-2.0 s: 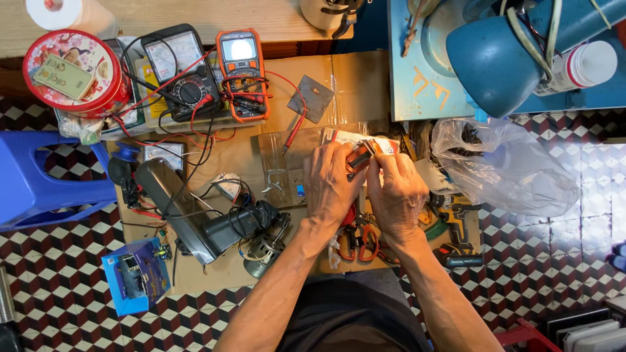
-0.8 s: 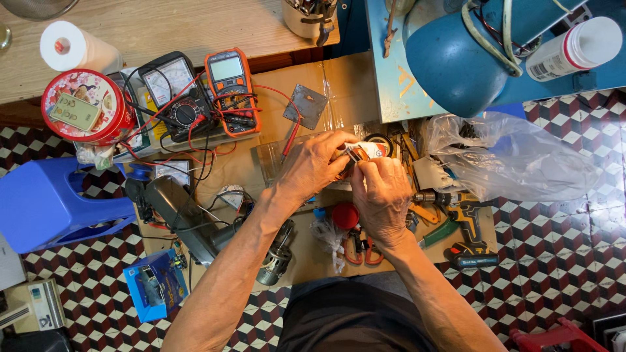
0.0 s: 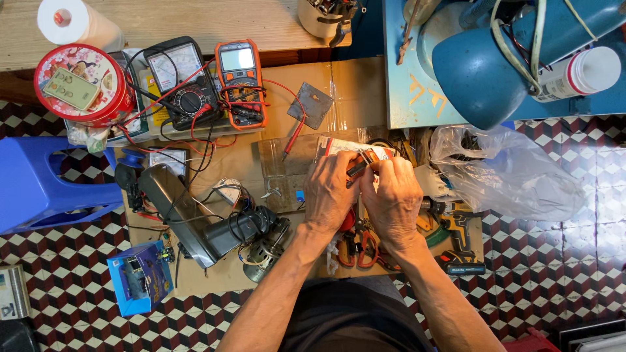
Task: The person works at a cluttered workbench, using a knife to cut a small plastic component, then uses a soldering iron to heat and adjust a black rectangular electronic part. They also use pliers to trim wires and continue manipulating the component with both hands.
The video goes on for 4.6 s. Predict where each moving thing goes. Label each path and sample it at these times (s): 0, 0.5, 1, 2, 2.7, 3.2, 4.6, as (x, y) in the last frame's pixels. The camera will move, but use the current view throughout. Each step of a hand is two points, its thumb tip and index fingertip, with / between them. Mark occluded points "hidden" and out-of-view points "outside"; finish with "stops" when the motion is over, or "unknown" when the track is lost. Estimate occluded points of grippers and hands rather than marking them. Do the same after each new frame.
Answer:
small black and copper transformer: (359, 164) (273, 177) (185, 199) (133, 253) (118, 279) (109, 291) (271, 272)
left hand: (365, 176)/(355, 156) (282, 187)/(268, 167) (201, 210)/(183, 190) (153, 259)/(136, 244) (136, 284)/(120, 267) (108, 293)/(111, 276) (262, 273)/(268, 257)
right hand: (368, 168)/(376, 169) (284, 179)/(286, 179) (185, 206)/(187, 205) (130, 259)/(130, 263) (115, 283)/(117, 288) (112, 299)/(112, 299) (276, 277)/(288, 276)

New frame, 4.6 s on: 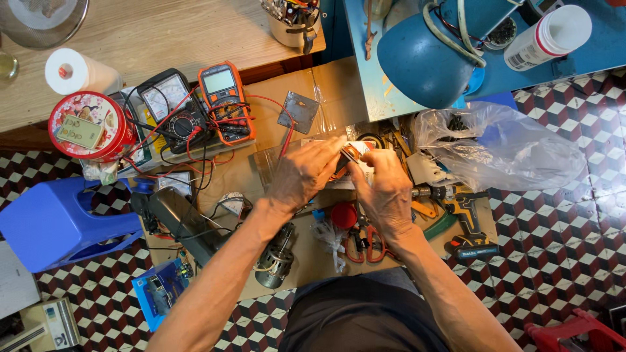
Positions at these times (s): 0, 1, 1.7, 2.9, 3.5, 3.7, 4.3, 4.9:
small black and copper transformer: (347, 156) (314, 134) (247, 144) (165, 220) (152, 253) (307, 176) stops
thin E-shaped metal plate: hidden hidden hidden hidden (201, 251) (243, 274) (359, 301) outside
left hand: (337, 160)/(343, 138) (317, 145)/(305, 128) (260, 155)/(247, 139) (180, 224)/(165, 212) (160, 267)/(137, 242) (223, 299)/(231, 273) (360, 316)/(366, 313) outside
right hand: (353, 165)/(367, 160) (316, 131)/(330, 123) (252, 147)/(257, 137) (163, 219)/(168, 219) (212, 254)/(214, 251) (260, 271)/(261, 268) (370, 313)/(368, 307) outside

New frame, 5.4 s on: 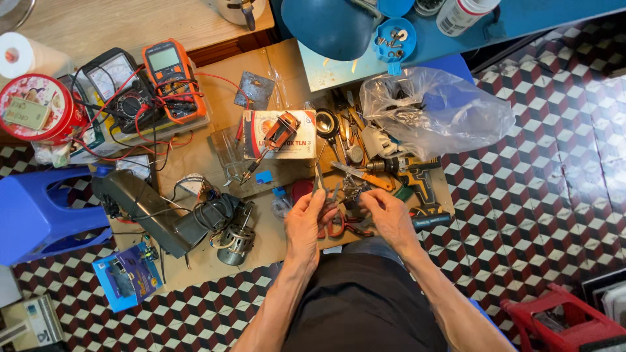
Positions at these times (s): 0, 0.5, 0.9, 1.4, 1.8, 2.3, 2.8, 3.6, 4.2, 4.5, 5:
thin E-shaped metal plate: (328, 191) (419, 124) (451, 38) outside outside outside outside outside outside outside outside
orange-handled knife: (364, 176) (423, 128) (525, 80) outside outside outside outside outside outside outside outside
left hand: (321, 192)/(328, 195) (412, 126)/(414, 132) (452, 34)/(451, 44) outside outside outside outside outside outside outside outside
right hand: (363, 194)/(360, 195) (424, 133)/(424, 119) (524, 53)/(513, 62) outside outside/(579, 18) outside/(606, 26) outside/(615, 39) outside outside outside outside

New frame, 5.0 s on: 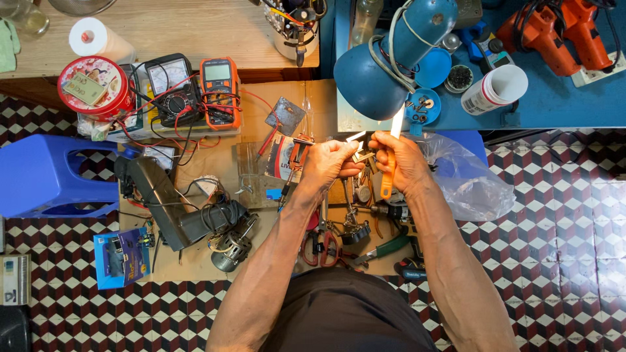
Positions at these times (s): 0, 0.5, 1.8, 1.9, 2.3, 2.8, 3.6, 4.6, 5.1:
thin E-shaped metal plate: (360, 147) (377, 143) (404, 131) (405, 132) (412, 154) (417, 169) (364, 175) (400, 211) (440, 173)
orange-handled knife: (391, 152) (395, 155) (427, 148) (428, 149) (439, 163) (459, 178) (486, 154) (429, 201) (452, 192)
left hand: (359, 136)/(361, 145) (360, 151)/(359, 157) (370, 152)/(372, 144) (372, 154)/(373, 144) (391, 190)/(386, 185) (377, 187)/(375, 184) (354, 177)/(355, 171) (395, 203)/(395, 202) (430, 167)/(426, 170)
right hand: (371, 122)/(366, 127) (378, 119)/(371, 125) (411, 114)/(408, 119) (411, 116)/(409, 122) (418, 140)/(416, 144) (442, 161)/(436, 162) (468, 116)/(465, 119) (435, 211)/(446, 204) (461, 170)/(447, 168)

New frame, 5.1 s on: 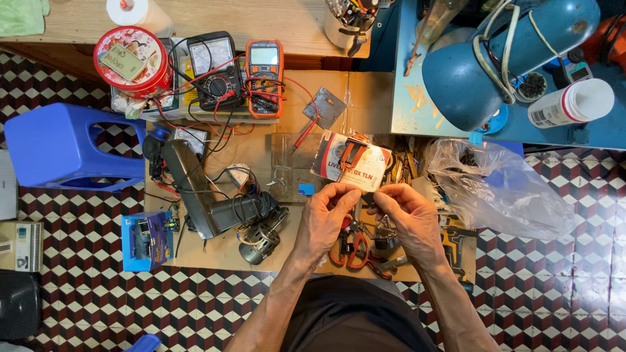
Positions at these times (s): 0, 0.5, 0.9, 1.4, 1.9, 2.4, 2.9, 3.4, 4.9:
small black and copper transformer: (352, 154) (350, 157) (353, 157) (361, 160) (369, 163) (378, 164) (379, 160) (377, 167) (366, 170)
thin E-shaped metal plate: (367, 198) (382, 173) (393, 179) (398, 167) (381, 158) (387, 158) (389, 157) (387, 161) (410, 171)
left hand: (357, 194)/(359, 193) (370, 171)/(341, 147) (369, 160)/(346, 143) (370, 166)/(359, 149) (374, 173)/(367, 154) (382, 173)/(376, 152) (377, 174)/(374, 143) (372, 182)/(370, 163) (364, 184)/(360, 159)
right hand: (380, 197)/(375, 193) (392, 168)/(389, 171) (403, 172)/(400, 173) (410, 159)/(401, 156) (374, 162)/(389, 155) (385, 161)/(396, 159) (389, 163)/(395, 159) (397, 166)/(393, 164) (419, 176)/(419, 167)

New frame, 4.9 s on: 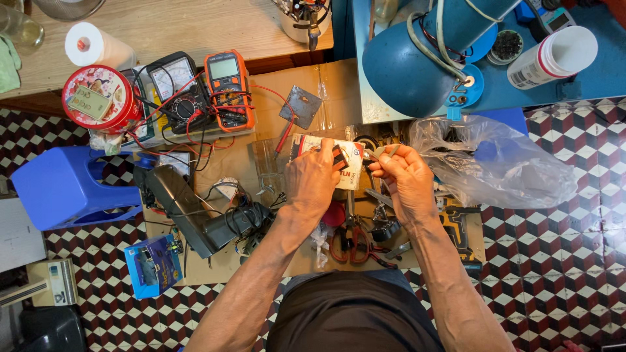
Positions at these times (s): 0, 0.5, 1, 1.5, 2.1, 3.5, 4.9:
small black and copper transformer: (338, 158) (339, 161) (342, 160) (340, 158) (341, 159) (355, 160) (340, 164)
thin E-shaped metal plate: (378, 154) (379, 155) (354, 148) (373, 151) (372, 152) hidden (365, 150)
left hand: (336, 173)/(327, 151) (340, 175)/(329, 151) (339, 176)/(331, 133) (341, 168)/(336, 138) (348, 168)/(342, 138) (353, 172)/(350, 133) (348, 174)/(331, 146)
right hand: (386, 157)/(386, 147) (387, 157)/(379, 143) (362, 157)/(363, 129) (387, 156)/(383, 147) (386, 155)/(385, 142) (362, 158)/(360, 141) (370, 159)/(372, 147)

